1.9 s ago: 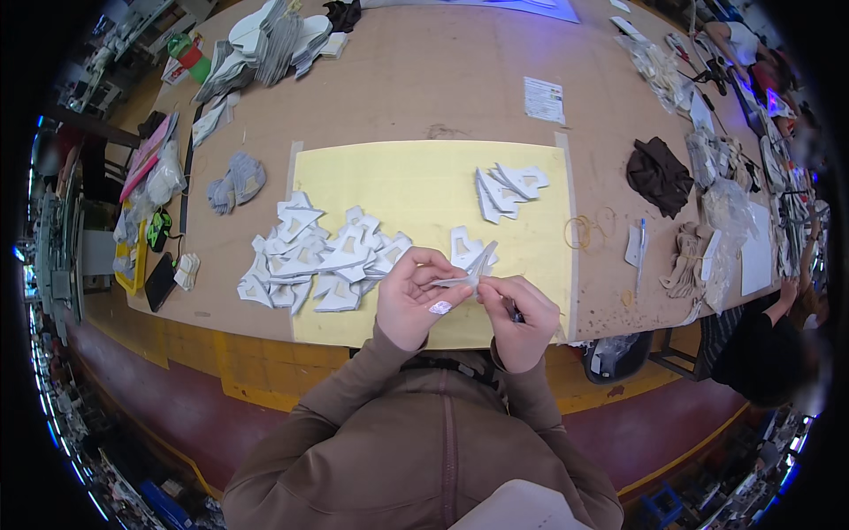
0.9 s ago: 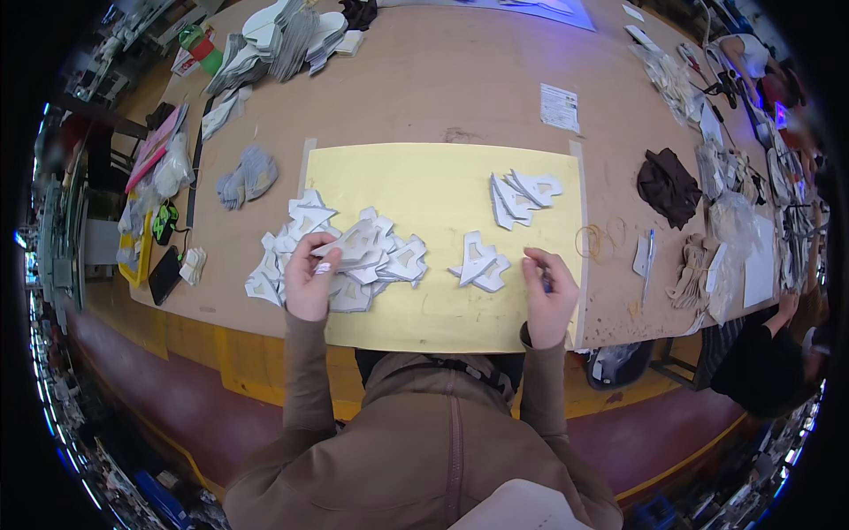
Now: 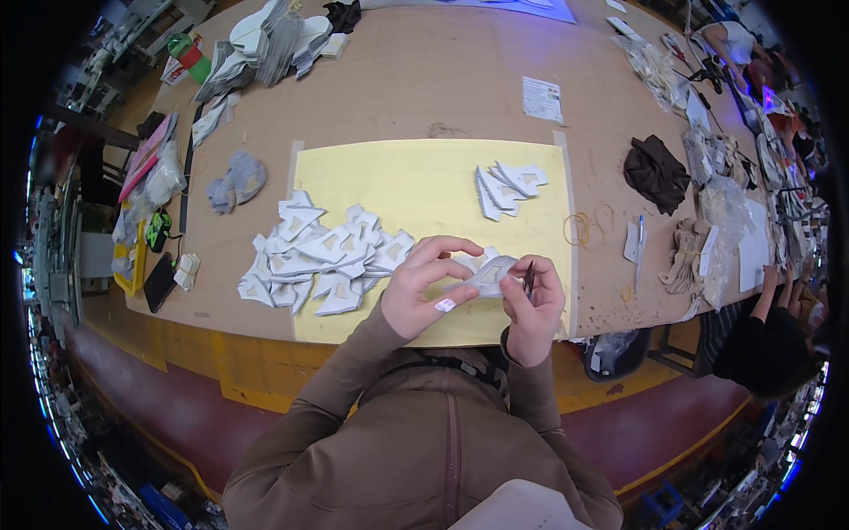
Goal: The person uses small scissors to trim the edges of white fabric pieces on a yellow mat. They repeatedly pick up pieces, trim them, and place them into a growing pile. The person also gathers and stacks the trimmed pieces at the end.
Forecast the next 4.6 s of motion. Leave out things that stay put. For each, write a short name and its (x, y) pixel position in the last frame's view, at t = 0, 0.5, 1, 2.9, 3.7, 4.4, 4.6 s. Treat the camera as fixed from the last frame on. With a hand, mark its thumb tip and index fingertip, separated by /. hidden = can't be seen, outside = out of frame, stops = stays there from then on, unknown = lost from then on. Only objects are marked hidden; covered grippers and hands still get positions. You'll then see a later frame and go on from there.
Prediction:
small black thread scissors: (528, 281) (500, 296) (478, 298) (472, 309) (479, 305) (481, 317) (479, 317)
white fabric piece with cutout: (488, 276) (457, 268) (448, 271) (450, 269) (446, 288) (446, 299) (445, 300)
left hand: (473, 299)/(467, 283) (449, 283)/(438, 271) (450, 291)/(438, 279) (442, 281)/(438, 272) (445, 301)/(448, 290) (442, 310)/(451, 298) unknown
right hand: (501, 279)/(512, 267) (476, 292)/(486, 259) (464, 300)/(468, 266) (464, 314)/(457, 286) (464, 311)/(464, 281) (469, 324)/(464, 293) (469, 325)/(463, 293)

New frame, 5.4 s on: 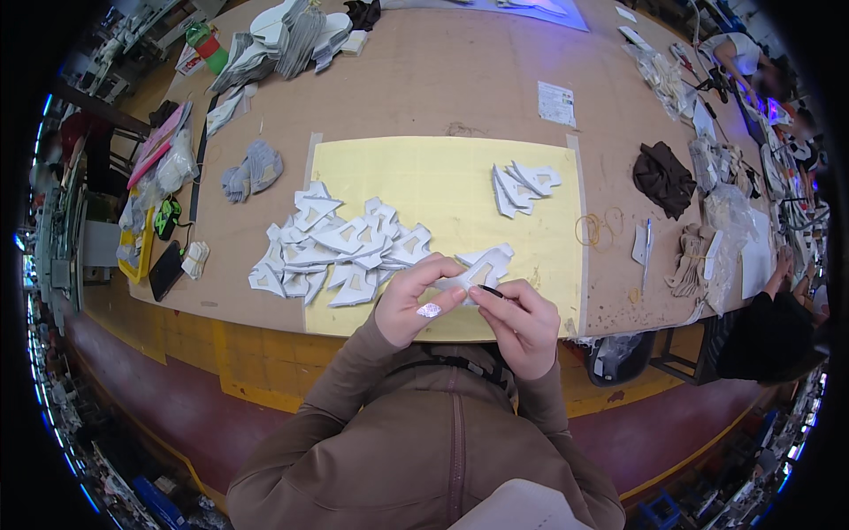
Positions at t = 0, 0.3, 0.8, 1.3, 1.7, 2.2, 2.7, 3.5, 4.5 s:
small black thread scissors: (494, 293) (515, 305) (461, 295) (511, 265) (526, 284) (522, 270) (496, 304) (500, 307) (497, 293)
white fabric piece with cutout: (471, 280) (475, 272) (471, 264) (333, 234) (350, 235) stops
white fabric piece with cutout: (495, 258) (495, 258) (495, 258) (488, 262) (490, 288) (489, 290) (481, 285) stops
left hand: (461, 294)/(467, 280) (462, 288)/(463, 277) (458, 277)/(454, 264) (348, 240)/(333, 219) (470, 298)/(466, 285) (470, 301)/(464, 293) (470, 296)/(460, 286) (475, 303)/(461, 295) (468, 298)/(453, 293)
right hand: (486, 308)/(479, 285) (494, 299)/(490, 280) (461, 314)/(449, 293) (500, 266)/(514, 248) (501, 279)/(506, 271) (509, 279)/(515, 254) (486, 307)/(489, 281) (485, 310)/(492, 282) (483, 305)/(485, 281)

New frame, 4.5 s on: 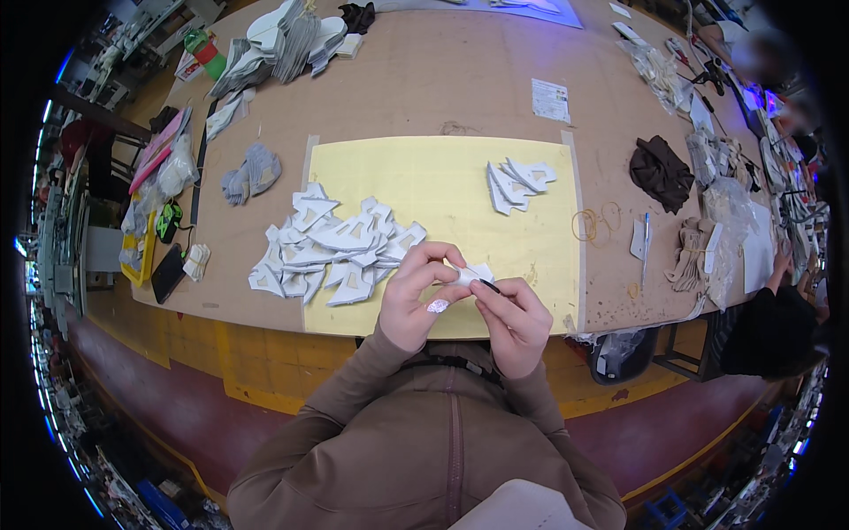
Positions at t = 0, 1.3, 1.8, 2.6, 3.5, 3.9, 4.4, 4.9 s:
small black thread scissors: (492, 289) (495, 300) (476, 299) (507, 322) (493, 317) stops
white fabric piece with cutout: (472, 276) (475, 275) (479, 270) (478, 278) (474, 300) stops
left hand: (464, 295)/(448, 289) (468, 297)/(461, 291) (468, 281)/(455, 280) (455, 285)/(459, 287) (461, 296)/(462, 300) stops
right hand: (479, 301)/(479, 277) (485, 306)/(480, 288) (473, 315)/(465, 294) (499, 326)/(500, 300) (486, 321)/(482, 296) stops

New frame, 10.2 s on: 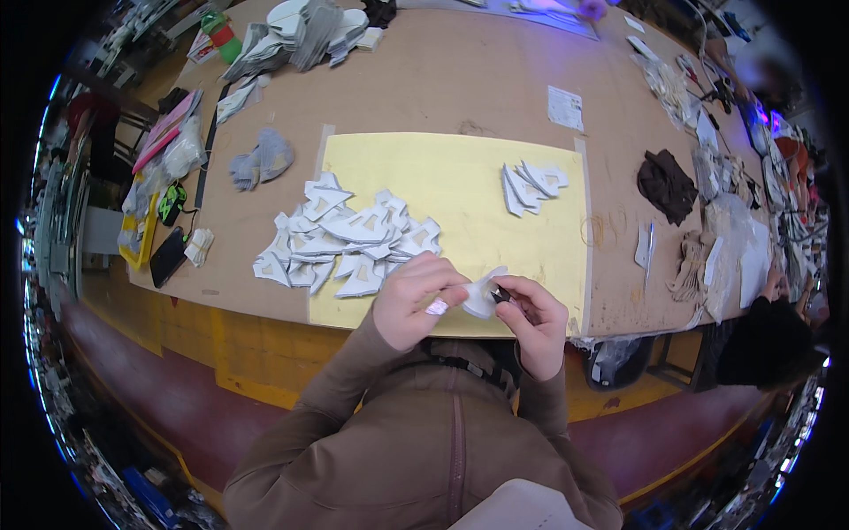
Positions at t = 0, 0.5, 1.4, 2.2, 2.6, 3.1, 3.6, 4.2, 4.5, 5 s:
small black thread scissors: (505, 298) (482, 284) (508, 287) (554, 231) (526, 262) (507, 267) (489, 276) stops
white fabric piece with cutout: (480, 294) (326, 246) (365, 221) stops
white fabric piece with cutout: (549, 179) (549, 179) (549, 179) (513, 225) (481, 264) (456, 250) (464, 252) (474, 258) (473, 253) (470, 252)
left hand: (456, 289)/(455, 284) (313, 252)/(298, 234) (480, 283)/(477, 280) (458, 279)/(457, 243) (468, 282)/(463, 270) (452, 264)/(445, 256) (463, 273)/(454, 263) (472, 282)/(458, 273) stops
right hand: (493, 308)/(494, 280) (467, 293)/(466, 266) (498, 296)/(502, 270) (533, 226)/(538, 221) (498, 254)/(502, 243) (488, 271)/(491, 243) (477, 281)/(482, 252) (482, 289)/(487, 260) (481, 285)/(488, 255) (477, 285)/(482, 254)

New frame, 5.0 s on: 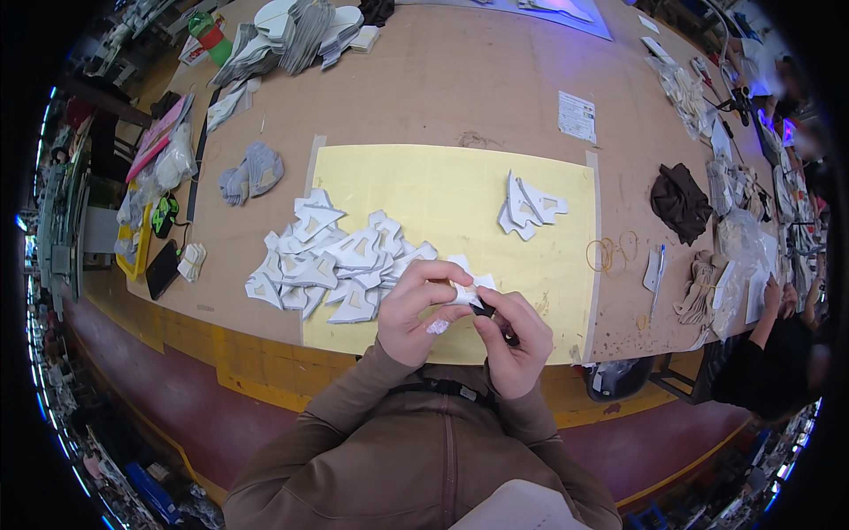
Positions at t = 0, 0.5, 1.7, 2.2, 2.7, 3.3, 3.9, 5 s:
small black thread scissors: (491, 315) (489, 317) (451, 309) (553, 222) (548, 226) (527, 283) (485, 316) (487, 303)
white fabric piece with cutout: (467, 289) (464, 288) (468, 272) (303, 263) hidden hidden hidden hidden
white fabric piece with cutout: (544, 205) (544, 205) (544, 205) (542, 209) (522, 214) (494, 309) (462, 293) (478, 280)
left hand: (467, 311)/(451, 304) (464, 311)/(447, 305) (452, 285)/(448, 270) (316, 254)/(307, 238) (444, 286)/(447, 265) (478, 318)/(472, 305) (459, 302)/(446, 295) (464, 301)/(462, 286)
right hand: (475, 319)/(480, 289) (471, 323)/(478, 291) (451, 331)/(436, 309) (539, 224)/(560, 197) (533, 230)/(539, 219) (498, 288)/(500, 264) (472, 319)/(479, 291) (483, 311)/(479, 290)

